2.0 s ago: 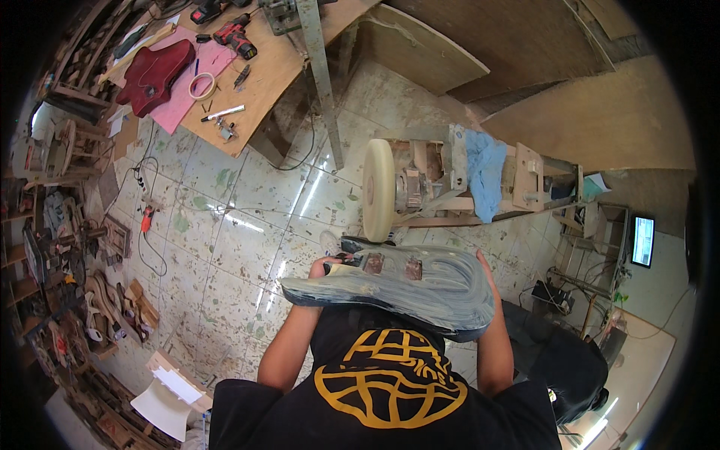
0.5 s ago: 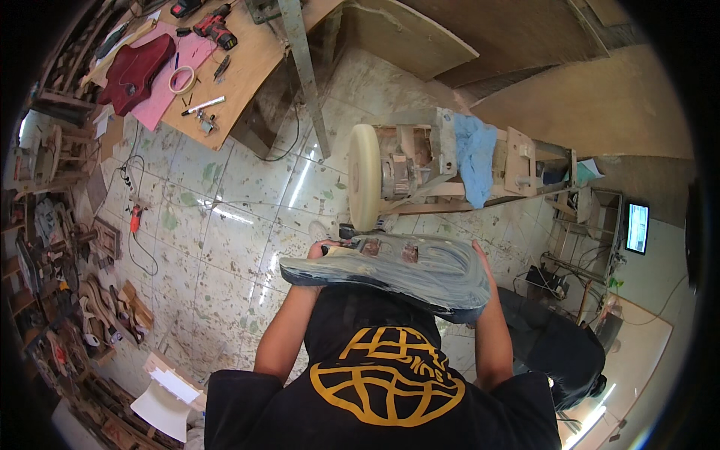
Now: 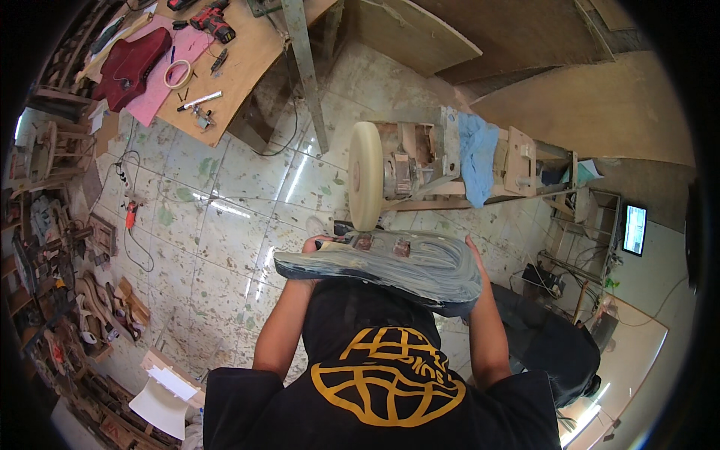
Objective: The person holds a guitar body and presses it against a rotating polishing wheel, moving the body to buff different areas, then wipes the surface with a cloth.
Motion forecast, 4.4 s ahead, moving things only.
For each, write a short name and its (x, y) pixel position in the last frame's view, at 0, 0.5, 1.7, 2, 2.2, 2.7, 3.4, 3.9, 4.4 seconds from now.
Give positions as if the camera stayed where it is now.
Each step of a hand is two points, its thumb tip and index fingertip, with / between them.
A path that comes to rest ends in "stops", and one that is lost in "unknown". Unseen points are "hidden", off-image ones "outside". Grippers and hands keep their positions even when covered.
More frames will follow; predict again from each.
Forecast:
dark guitar body smeared with polish: (395, 265) (395, 264) (392, 263) (384, 263) (375, 263) (364, 267) (389, 278) (414, 288) (419, 286)
left hand: (328, 236)/(344, 237) (330, 234)/(346, 235) (325, 236)/(341, 235) (314, 238)/(331, 238) (306, 240)/(323, 239) (291, 249)/(307, 244) (314, 252)/(331, 245) (344, 257)/(360, 251) (351, 253)/(368, 248)

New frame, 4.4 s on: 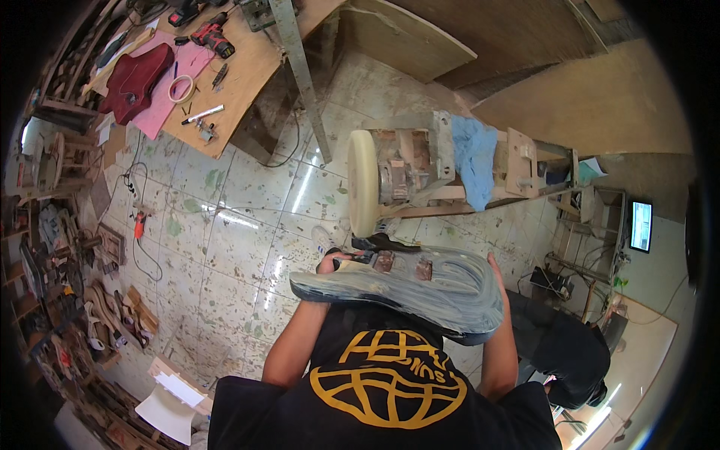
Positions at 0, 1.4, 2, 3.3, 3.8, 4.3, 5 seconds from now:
dark guitar body smeared with polish: (414, 289) (408, 292) (405, 283) (344, 270) (328, 276) (312, 279) (274, 295)
left hand: (345, 257)/(362, 253) (334, 262)/(353, 253) (334, 258)/(352, 248) (272, 261)/(286, 252) (255, 269)/(270, 260) (239, 276)/(252, 267) (202, 303)/(214, 287)
right hand: (490, 253)/(465, 260) (484, 250)/(461, 256) (479, 248)/(462, 253) (405, 232)/(392, 231) (388, 234)/(376, 234) (372, 234)/(360, 237) (330, 240)/(317, 245)

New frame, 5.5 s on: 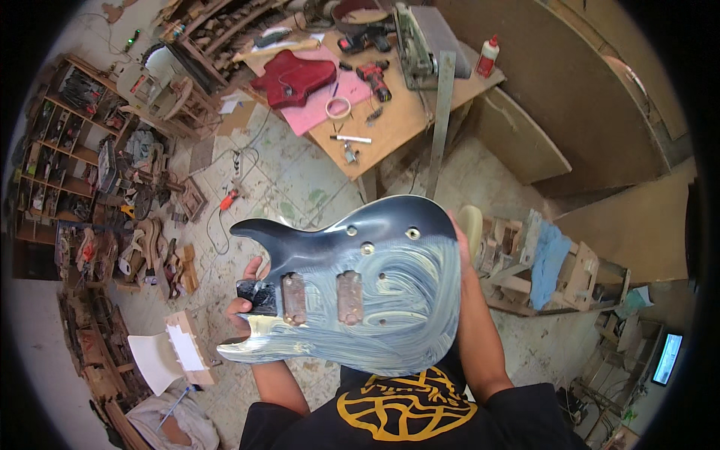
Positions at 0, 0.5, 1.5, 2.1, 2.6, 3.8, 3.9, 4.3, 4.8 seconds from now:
dark guitar body smeared with polish: (356, 292) (401, 314) (371, 316) (385, 311) (397, 293) (427, 297) (432, 299) (440, 301) (453, 306)
left hand: (250, 305)/(265, 257) (279, 322)/(305, 257) (285, 310)/(302, 291) (322, 289)/(335, 285) (344, 264)/(355, 262) (383, 263)/(393, 263) (388, 263)/(398, 263) (400, 267)/(409, 267) (414, 270)/(424, 272)
right hand: (451, 212)/(430, 214) (535, 240)/(519, 231) (436, 267)/(422, 268) (437, 292)/(426, 290) (446, 289)/(436, 287) (479, 292)/(465, 291) (484, 294)/(469, 294) (494, 297)/(476, 297) (505, 304)/(488, 303)

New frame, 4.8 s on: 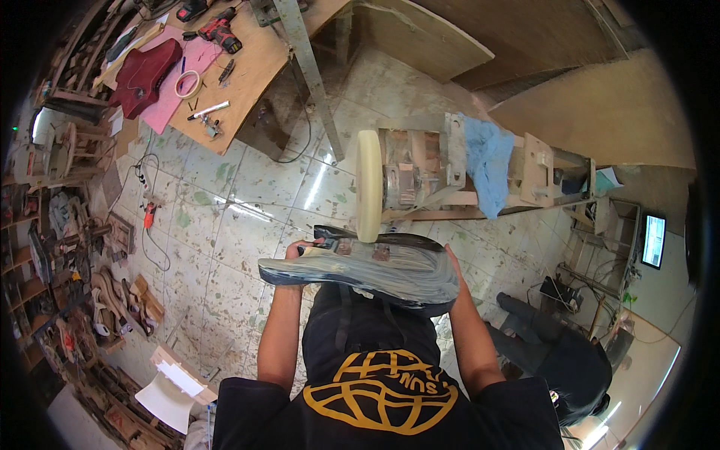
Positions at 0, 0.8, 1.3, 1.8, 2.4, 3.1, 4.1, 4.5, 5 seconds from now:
dark guitar body smeared with polish: (375, 268) (379, 270) (391, 275) (390, 279) (343, 274) (299, 282) (317, 283) (338, 280) (369, 279)
left hand: (308, 244)/(323, 240) (312, 244)/(326, 240) (325, 247)/(339, 242) (323, 249)/(336, 244) (270, 256)/(284, 249) (225, 277)/(239, 266) (241, 269)/(258, 258) (265, 259)/(279, 249) (296, 255)/(312, 247)
right hand: (446, 243)/(424, 246) (451, 245)/(430, 247) (462, 253)/(442, 254) (462, 256)/(441, 257) (415, 236)/(394, 242) (365, 238)/(350, 240) (390, 244)/(372, 245) (414, 248)/(394, 249) (448, 252)/(429, 253)

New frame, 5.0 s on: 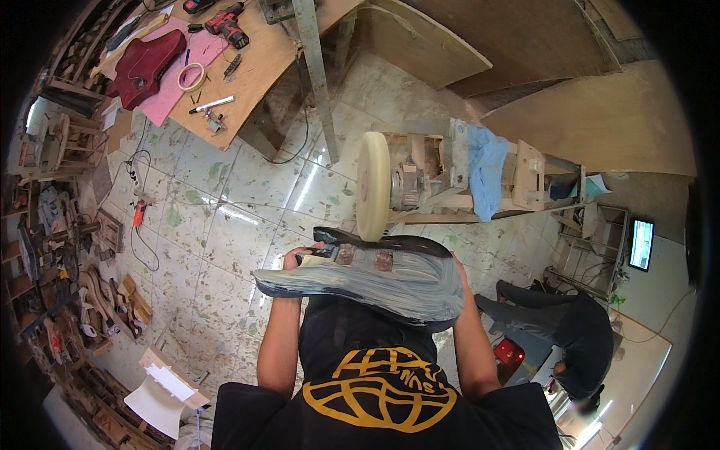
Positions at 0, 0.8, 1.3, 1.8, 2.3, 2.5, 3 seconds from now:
dark guitar body smeared with polish: (377, 277) (405, 290) (414, 302) (409, 294) (386, 272) (388, 271) (397, 274)
left hand: (306, 252)/(321, 244) (339, 256)/(353, 251) (351, 261)/(366, 255) (347, 254)/(361, 251) (320, 238)/(335, 236) (324, 238)/(339, 236) (334, 237)/(347, 237)
right hand: (451, 251)/(433, 252) (477, 272)/(460, 273) unknown

